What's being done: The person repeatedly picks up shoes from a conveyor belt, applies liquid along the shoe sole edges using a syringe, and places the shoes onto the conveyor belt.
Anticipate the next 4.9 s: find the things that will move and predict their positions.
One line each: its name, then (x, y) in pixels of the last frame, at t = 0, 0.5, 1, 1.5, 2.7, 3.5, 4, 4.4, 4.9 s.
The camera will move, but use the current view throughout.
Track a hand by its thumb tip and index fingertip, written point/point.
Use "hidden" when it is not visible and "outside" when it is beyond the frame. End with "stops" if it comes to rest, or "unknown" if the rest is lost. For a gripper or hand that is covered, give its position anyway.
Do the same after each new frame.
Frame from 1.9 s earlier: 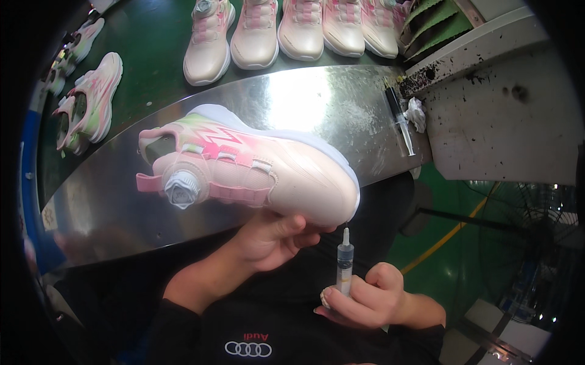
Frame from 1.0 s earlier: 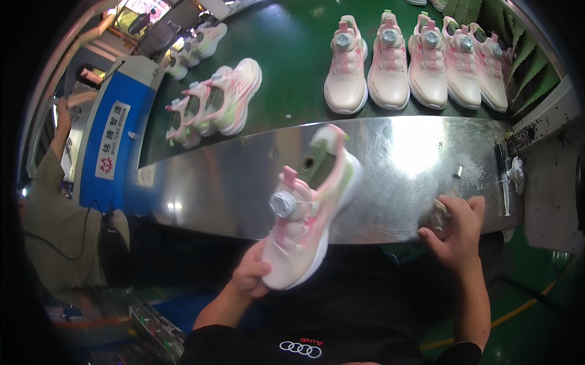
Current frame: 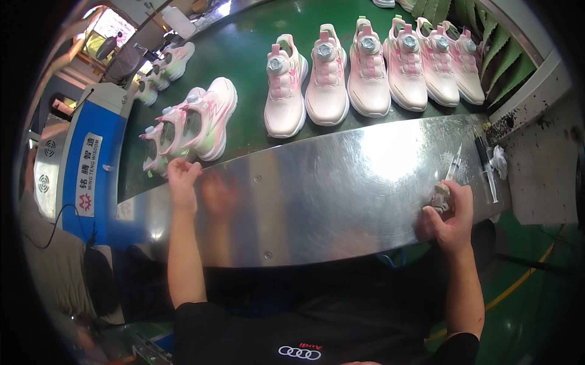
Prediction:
pink sneaker with dial: (209, 119) (212, 119) (242, 190) (258, 189) (321, 243) (307, 230) (301, 212) (307, 203) (326, 204)
clear syringe with wrapped plunger: (448, 181) (463, 189) (465, 190) (456, 207) (384, 250) (402, 241) (398, 242) (400, 261) (406, 275)
left hand: (200, 163)/(191, 157) (203, 132)/(191, 120) (244, 241)/(210, 202) (241, 133)/(246, 142) (308, 253)/(310, 185) (297, 224)/(291, 162) (271, 188)/(281, 149) (266, 169)/(289, 142) (261, 152)/(296, 143)
right hand: (427, 210)/(443, 186) (445, 215)/(461, 186) (458, 219)/(468, 183) (449, 226)/(455, 199) (490, 335)/(417, 260) (475, 320)/(426, 252) (453, 304)/(414, 256) (441, 316)/(411, 274) (442, 326)/(416, 290)

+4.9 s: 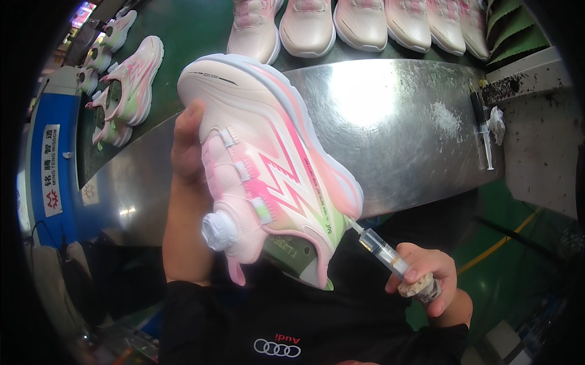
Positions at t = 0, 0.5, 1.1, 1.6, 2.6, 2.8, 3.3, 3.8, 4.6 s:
pink sneaker with dial: (271, 169) (268, 178) (253, 200) (281, 219) (334, 221) (339, 221) (338, 203) (316, 192) (180, 66)
clear syringe with wrapped plunger: (388, 256) (381, 248) (352, 240) (352, 258) (432, 318) (427, 319) (403, 308) (411, 314) (423, 139)
left hand: (189, 102)/(239, 85) (185, 109)/(224, 101) (181, 222)/(182, 211) (250, 297)/(263, 242) (366, 268)/(387, 216) (372, 265)/(392, 214) (371, 256)/(397, 231) (374, 253)/(397, 232) (160, 130)/(169, 106)
right hand: (431, 322)/(402, 277) (411, 313)/(391, 270) (359, 303)/(355, 263) (357, 328)/(356, 287) outside/(423, 354) outside/(412, 353) (375, 334)/(384, 331) (379, 335)/(393, 338) (400, 179)/(417, 154)

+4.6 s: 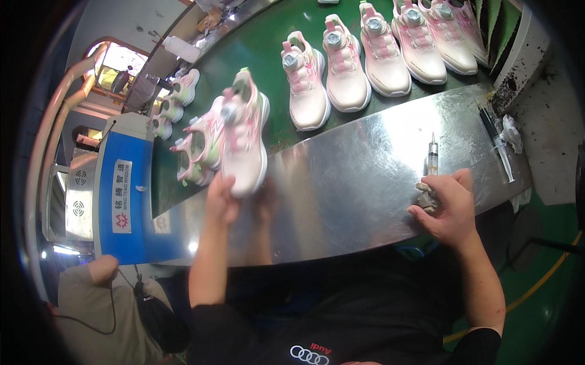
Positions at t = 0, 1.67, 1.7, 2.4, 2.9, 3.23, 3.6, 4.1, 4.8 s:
pink sneaker with dial: (242, 135) (281, 98) stops
pink sneaker with dial: (208, 135) (249, 203) (249, 203) (269, 198) (316, 208) (322, 226) (318, 230) (307, 221) (293, 208)
clear syringe with wrapped plunger: (431, 169) (441, 177) (443, 177) (448, 204) (362, 230) (297, 244) (298, 237) (332, 229) (355, 235)
left hand: (232, 179)/(238, 162) (250, 261)/(216, 221) (236, 251)/(212, 216) (229, 160)/(236, 142) (269, 214)/(260, 160) (281, 239)/(266, 179) (277, 245)/(263, 181) (265, 223)/(259, 165) (237, 184)/(261, 154)
right hand: (417, 208)/(425, 183) (424, 212)/(435, 188) (426, 213)/(438, 188) (439, 236)/(448, 199) (446, 345)/(389, 242) (345, 357)/(310, 260) (365, 364)/(305, 259) (402, 326)/(346, 243) (399, 296)/(369, 248)

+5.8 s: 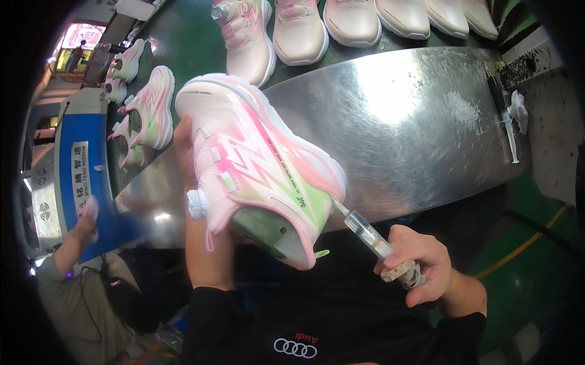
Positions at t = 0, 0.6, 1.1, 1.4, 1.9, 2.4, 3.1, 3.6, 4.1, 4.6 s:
pink sneaker with dial: (258, 172) (253, 181) (273, 212) (277, 213) (297, 219) (324, 217) (323, 201) (328, 193) (280, 216) (210, 79)
clear syringe with wrapped plunger: (374, 240) (349, 226) (345, 242) (343, 268) (401, 326) (433, 321) (409, 305) (413, 297) (446, 206) (422, 131)
left hand: (184, 114)/(224, 91) (188, 200)/(194, 174) (237, 274)/(248, 232) (273, 294)/(289, 241) (332, 290)/(363, 246) (368, 265)/(386, 208) (370, 250)/(399, 228) (378, 244)/(407, 222) (290, 287)/(318, 243) (197, 133)/(205, 114)
right hand: (404, 310)/(384, 263) (357, 291)/(353, 251) (348, 307)/(345, 269) (349, 330)/(343, 294) outside/(394, 359) outside/(415, 357) (384, 328)/(386, 327) (392, 316)/(393, 316) (417, 251)/(437, 219) (406, 183)/(417, 143)

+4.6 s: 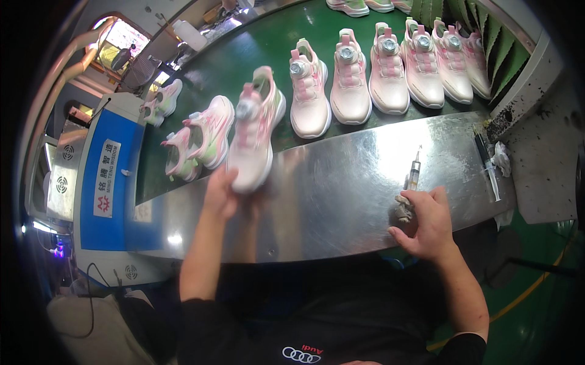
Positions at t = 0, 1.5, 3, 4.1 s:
pink sneaker with dial: (255, 130) (281, 103) stops
pink sneaker with dial: (212, 132) (238, 203) (247, 231) (256, 222)
clear syringe with wrapped plunger: (410, 185) (421, 191) (332, 241) (350, 235)
left hand: (236, 170)/(244, 158) (245, 256)/(211, 217) (274, 238)/(271, 179) (263, 220)/(258, 164)
right hand: (397, 227)/(405, 194) (404, 228)/(415, 200) (437, 346)/(351, 257) (413, 319)/(369, 251)

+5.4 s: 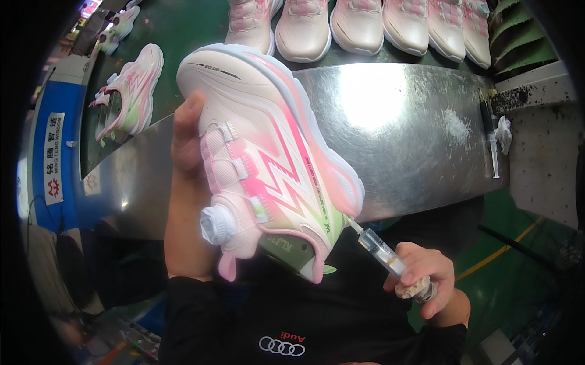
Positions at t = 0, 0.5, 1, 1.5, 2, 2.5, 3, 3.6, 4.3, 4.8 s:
pink sneaker with dial: (271, 164) (267, 164) (248, 173) (246, 196) (266, 211) (277, 210) (320, 209) (334, 197) (334, 179) (275, 200)
clear syringe with wrapped plunger: (388, 257) (379, 251) (368, 239) (349, 236) (348, 249) (377, 303) (427, 320) (417, 308) (409, 292) (428, 177)
left hand: (186, 95)/(236, 76) (192, 87)/(229, 74) (173, 124)/(207, 120) (183, 231)/(190, 203) (235, 286)/(248, 234) (294, 297)/(323, 251) (360, 273)/(380, 222) (377, 249)/(396, 224) (386, 239)/(408, 222) (243, 282)/(263, 233)
right hand: (422, 325)/(400, 282) (403, 319)/(390, 277) (379, 307)/(375, 268) (352, 300)/(352, 265) (349, 316)/(351, 281) outside/(379, 332) outside/(420, 354) (386, 347)/(399, 338) (388, 317)/(394, 317) (404, 214)/(423, 184)

